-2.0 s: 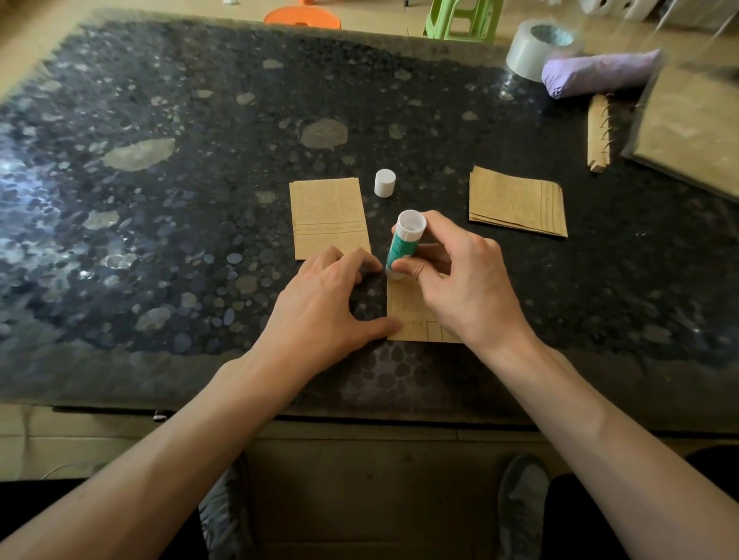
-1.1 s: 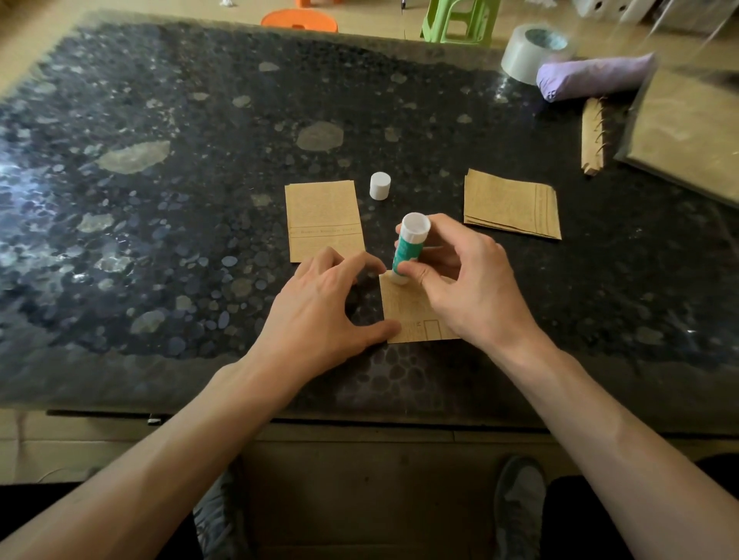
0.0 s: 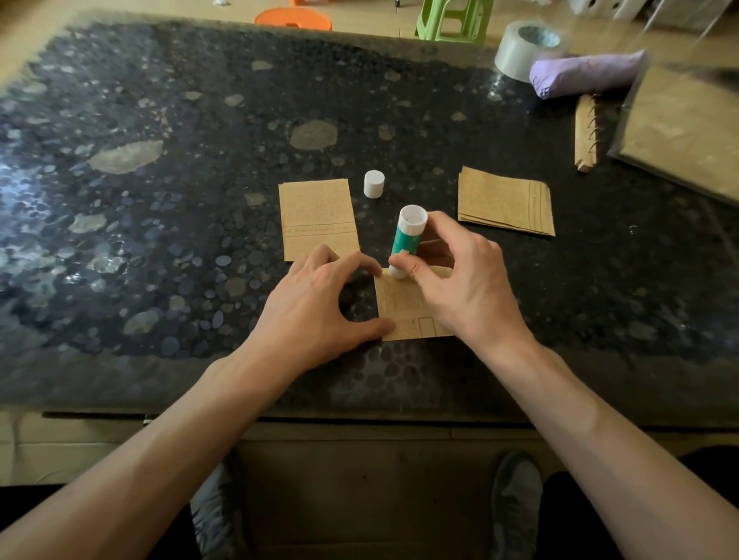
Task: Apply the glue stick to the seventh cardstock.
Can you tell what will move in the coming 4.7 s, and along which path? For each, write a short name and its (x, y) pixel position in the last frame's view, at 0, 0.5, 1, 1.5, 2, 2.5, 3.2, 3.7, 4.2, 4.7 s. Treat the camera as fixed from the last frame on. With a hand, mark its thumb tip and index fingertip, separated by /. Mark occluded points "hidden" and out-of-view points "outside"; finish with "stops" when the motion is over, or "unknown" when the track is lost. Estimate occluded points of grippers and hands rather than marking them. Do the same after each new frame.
green and white glue stick: (406, 241) (415, 244) (424, 243) (434, 243) (439, 242) (452, 245) (493, 244) (464, 238) (404, 243) (411, 244)
right hand: (390, 255)/(405, 229) (407, 261)/(412, 234) (417, 261)/(420, 237) (425, 261)/(433, 236) (424, 258)/(437, 232) (441, 263)/(451, 234) (479, 260)/(494, 235) (444, 241)/(454, 221) (392, 257)/(399, 227) (393, 260)/(410, 230)

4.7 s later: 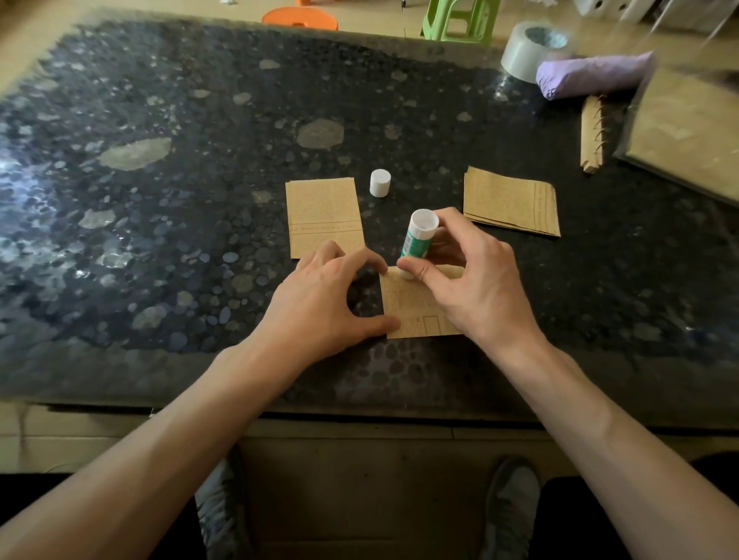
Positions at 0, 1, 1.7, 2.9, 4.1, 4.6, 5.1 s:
green and white glue stick: (417, 242) (432, 243) (448, 244) (494, 244) (416, 250) (424, 255) (433, 253)
right hand: (398, 258)/(416, 229) (413, 257)/(433, 237) (433, 260)/(449, 239) (481, 259)/(497, 232) (397, 266)/(408, 239) (402, 267)/(425, 250) (416, 266)/(437, 253)

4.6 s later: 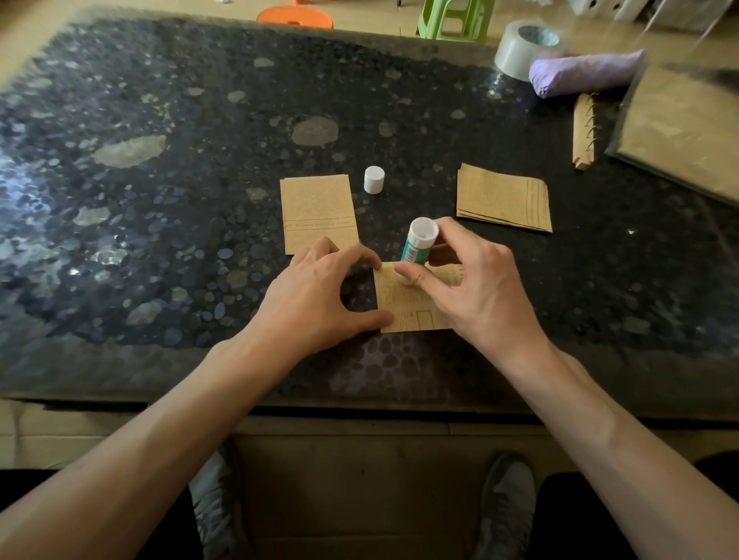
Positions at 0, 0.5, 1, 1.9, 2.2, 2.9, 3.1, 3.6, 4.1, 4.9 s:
green and white glue stick: (417, 249) (426, 248) (434, 249) (456, 251) (467, 251) (486, 250) (488, 249) (523, 229) (417, 250) (412, 255)
right hand: (396, 262)/(417, 245) (409, 261)/(430, 248) (417, 263)/(436, 247) (439, 264)/(459, 251) (449, 263)/(467, 247) (468, 262)/(487, 246) (470, 264)/(489, 246) (499, 241)/(518, 225) (402, 267)/(417, 234) (399, 271)/(405, 244)

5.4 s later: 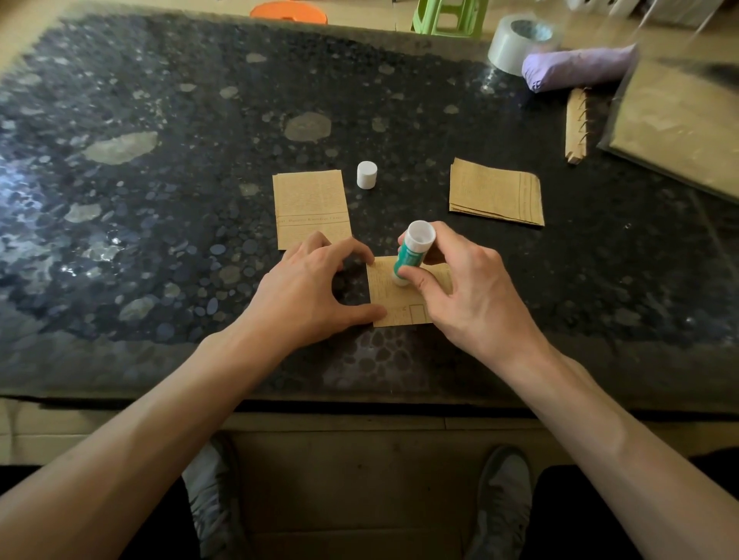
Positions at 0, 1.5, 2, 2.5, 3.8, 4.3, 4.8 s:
green and white glue stick: (411, 253) (445, 253) (456, 250) (469, 251) (443, 246) (401, 250) (405, 253)
right hand: (398, 270)/(410, 248) (429, 268)/(443, 246) (437, 263)/(459, 251) (452, 262)/(469, 246) (430, 256)/(436, 228) (377, 263)/(394, 237) (394, 267)/(391, 243)

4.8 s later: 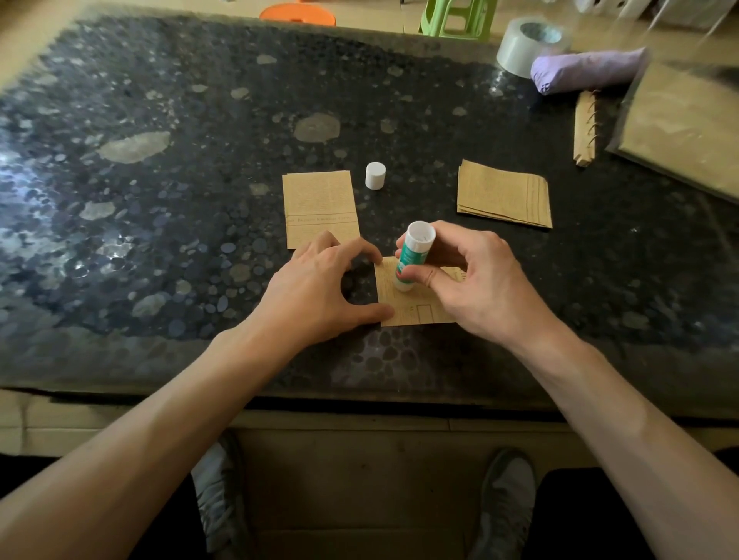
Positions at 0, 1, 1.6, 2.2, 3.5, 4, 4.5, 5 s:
green and white glue stick: (413, 254) (421, 259) (427, 267) (428, 255) (439, 252) (452, 262) (452, 256) (460, 260)
right hand: (402, 268)/(400, 244) (408, 274)/(418, 247) (415, 282)/(419, 255) (414, 269)/(425, 242) (427, 266)/(438, 241) (438, 274)/(446, 251) (441, 271)/(450, 245) (449, 272)/(457, 248)

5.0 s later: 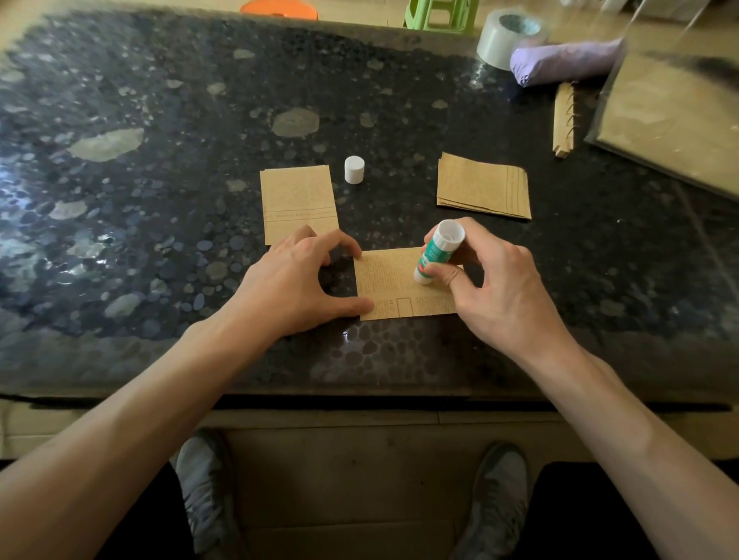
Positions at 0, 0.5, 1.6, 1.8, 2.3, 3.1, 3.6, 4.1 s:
green and white glue stick: (438, 252) (442, 256) (459, 261) (460, 259) (465, 244) (465, 254) (478, 254) (464, 250)
right hand: (426, 264)/(434, 240) (428, 269)/(442, 247) (447, 277)/(457, 254) (449, 275)/(455, 250) (459, 255)/(470, 227) (448, 269)/(464, 243) (467, 271)/(477, 243) (456, 262)/(464, 219)

